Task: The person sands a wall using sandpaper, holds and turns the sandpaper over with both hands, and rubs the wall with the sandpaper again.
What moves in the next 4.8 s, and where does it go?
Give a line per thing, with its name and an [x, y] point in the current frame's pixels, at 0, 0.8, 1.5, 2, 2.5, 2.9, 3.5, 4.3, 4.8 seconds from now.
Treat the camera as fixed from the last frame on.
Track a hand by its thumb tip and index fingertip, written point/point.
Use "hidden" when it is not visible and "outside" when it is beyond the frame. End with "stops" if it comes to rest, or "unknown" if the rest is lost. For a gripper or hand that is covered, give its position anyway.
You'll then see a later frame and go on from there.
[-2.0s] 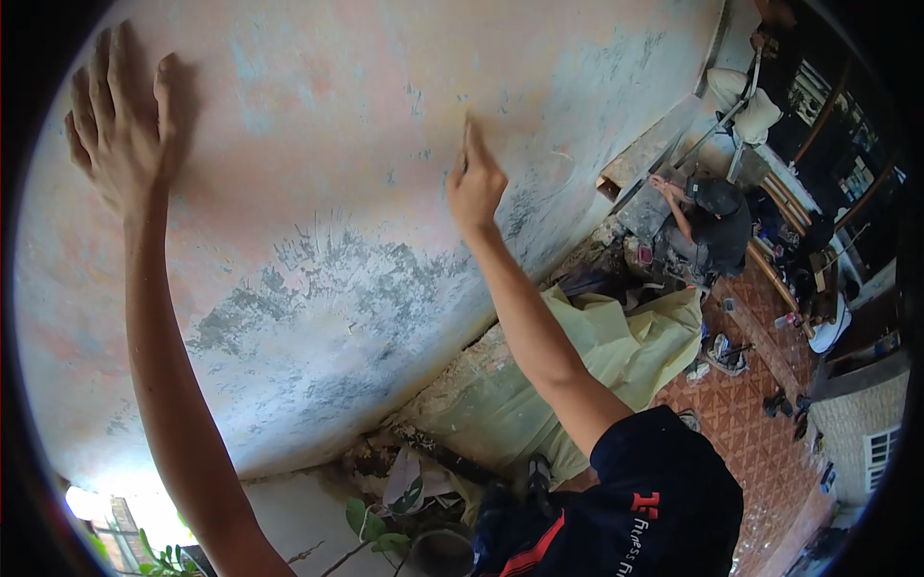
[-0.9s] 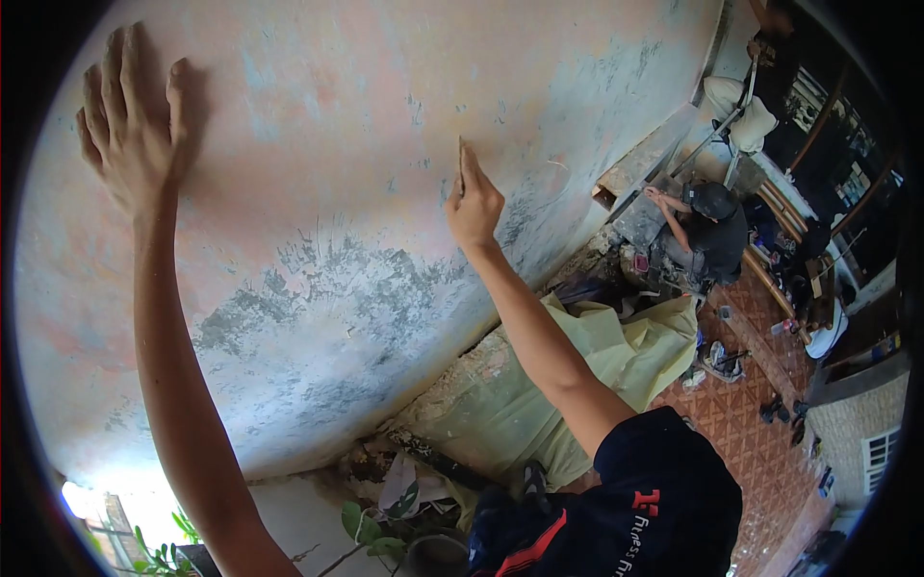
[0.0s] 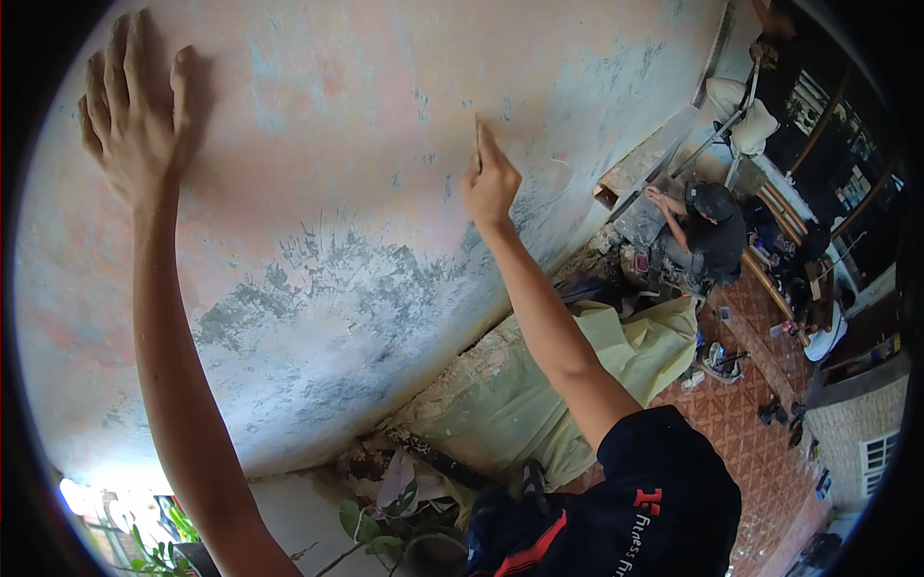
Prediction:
worn square of sandpaper: [478, 146] [464, 152] [431, 135] outside [429, 70] outside [433, 40] outside outside
right hand: [476, 147]/[482, 122] [466, 150]/[471, 127] [447, 135]/[439, 96] outside [450, 80]/[419, 42] outside [427, 41]/[425, 6] outside outside

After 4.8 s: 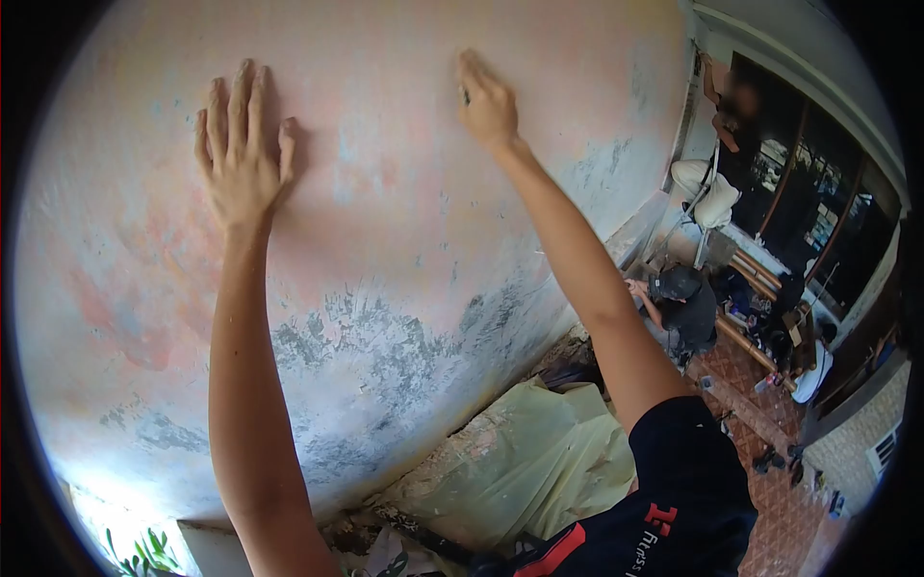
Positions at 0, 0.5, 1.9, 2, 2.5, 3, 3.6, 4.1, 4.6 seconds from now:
worn square of sandpaper: [463, 81] [534, 158] outside outside outside outside outside outside outside
left hand: [282, 116]/[264, 68] [272, 114]/[254, 62] outside/[579, 574] outside/[579, 576] outside outside outside outside outside
right hand: [464, 85]/[457, 52] [530, 149]/[527, 135] outside/[586, 571] outside/[586, 574] outside outside outside outside outside

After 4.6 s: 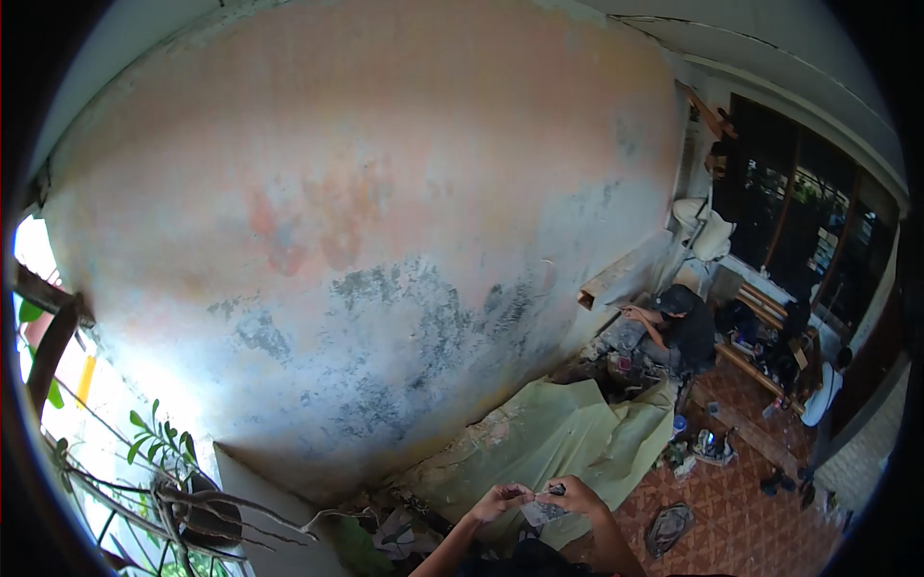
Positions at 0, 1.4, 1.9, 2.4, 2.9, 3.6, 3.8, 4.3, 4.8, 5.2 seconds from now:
worn square of sandpaper: [544, 508] [481, 453] [484, 451] [504, 446] [526, 450] [521, 456] [519, 459] stops
left hand: [528, 497]/[532, 496] [463, 470]/[468, 467] [456, 460]/[466, 459] [474, 452]/[483, 455] [494, 453]/[497, 464] [500, 450]/[510, 448] [501, 445]/[512, 443] [505, 448]/[515, 446] stops
right hand: [538, 500]/[542, 499] [491, 467]/[484, 464] [491, 467]/[483, 454] [510, 462]/[503, 446] [531, 466]/[525, 451] [524, 470]/[513, 471] [522, 474]/[511, 475] stops

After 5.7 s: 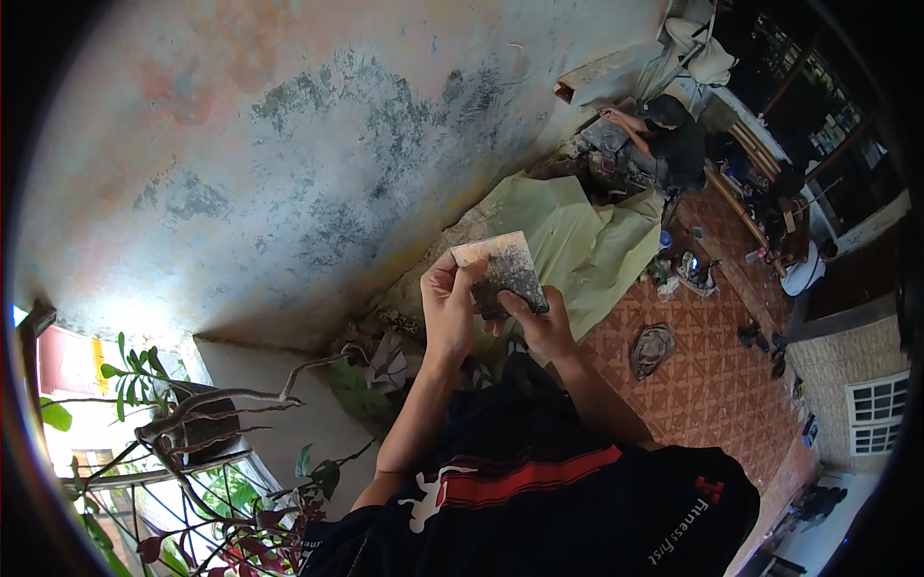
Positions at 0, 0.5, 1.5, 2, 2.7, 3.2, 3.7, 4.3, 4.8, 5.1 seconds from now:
worn square of sandpaper: [501, 274] [513, 277] [528, 272] [521, 266] [512, 272] [494, 260] [482, 266] [478, 267] [483, 252] [486, 238]
left hand: [475, 255]/[489, 257] [491, 247]/[500, 255] [507, 249]/[517, 256] [499, 240]/[511, 251] [496, 243]/[503, 252] [473, 228]/[484, 241] [441, 231]/[464, 229] [395, 248]/[404, 253] [376, 253]/[381, 264] [266, 223]/[291, 235]
right hand: [504, 296]/[490, 297] [515, 301]/[502, 300] [526, 298]/[517, 300] [519, 294]/[509, 293] [509, 299]/[505, 304] [493, 286]/[488, 294] [486, 285]/[480, 296] [480, 284]/[474, 293] [486, 266]/[480, 273] [487, 254]/[497, 267]

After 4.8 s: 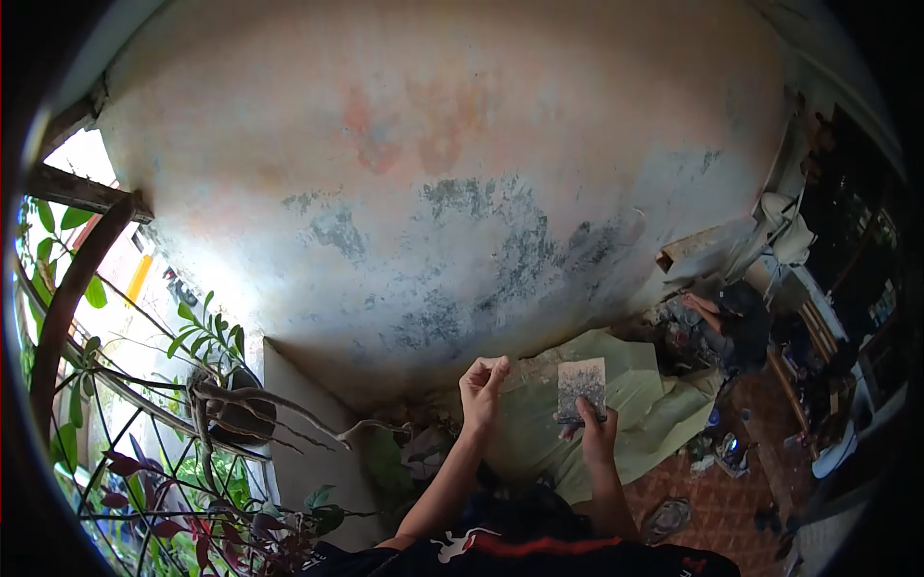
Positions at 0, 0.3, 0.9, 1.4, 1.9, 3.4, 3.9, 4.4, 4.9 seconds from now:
worn square of sandpaper: [582, 389] [584, 379] [565, 283] [451, 107] [452, 87] [456, 51] outside [449, 8] [446, 11]
left hand: [504, 362]/[504, 372] [424, 298]/[439, 317] [372, 109]/[344, 88] stops
right hand: [581, 401]/[572, 406] [582, 393]/[583, 405] [569, 292]/[573, 261] [441, 121]/[437, 99] [432, 92]/[437, 77] [441, 54]/[437, 41] outside [436, 10]/outside [431, 15]/[428, 5]

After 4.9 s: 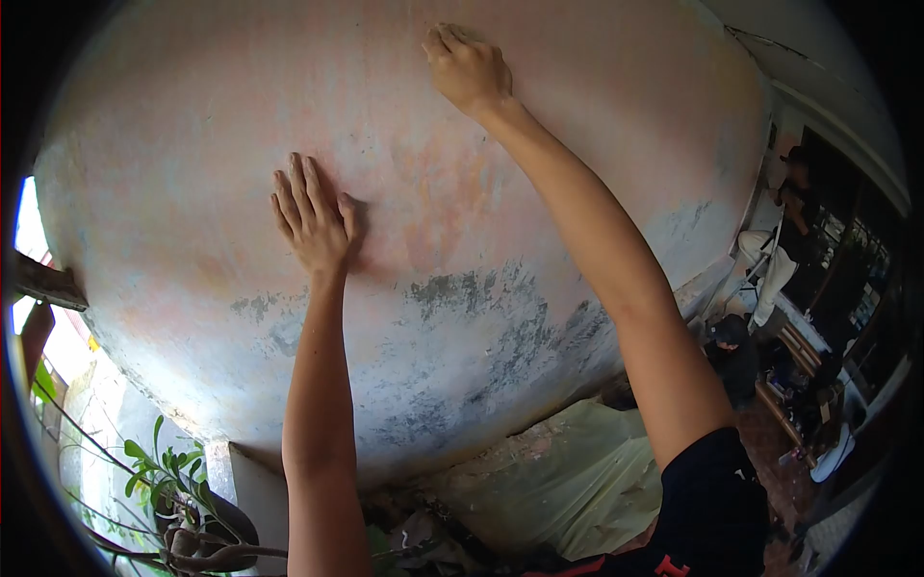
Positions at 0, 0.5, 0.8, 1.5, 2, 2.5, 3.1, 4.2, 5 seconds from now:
worn square of sandpaper: [456, 46] [451, 19] [439, 31] [439, 10] outside outside outside [685, 503] [659, 509]
right hand: [435, 49]/[432, 35] [432, 23]/[434, 13] [420, 34]/[418, 25] [415, 8]/[414, 5] outside outside outside [704, 485]/[691, 484] [674, 498]/[675, 487]

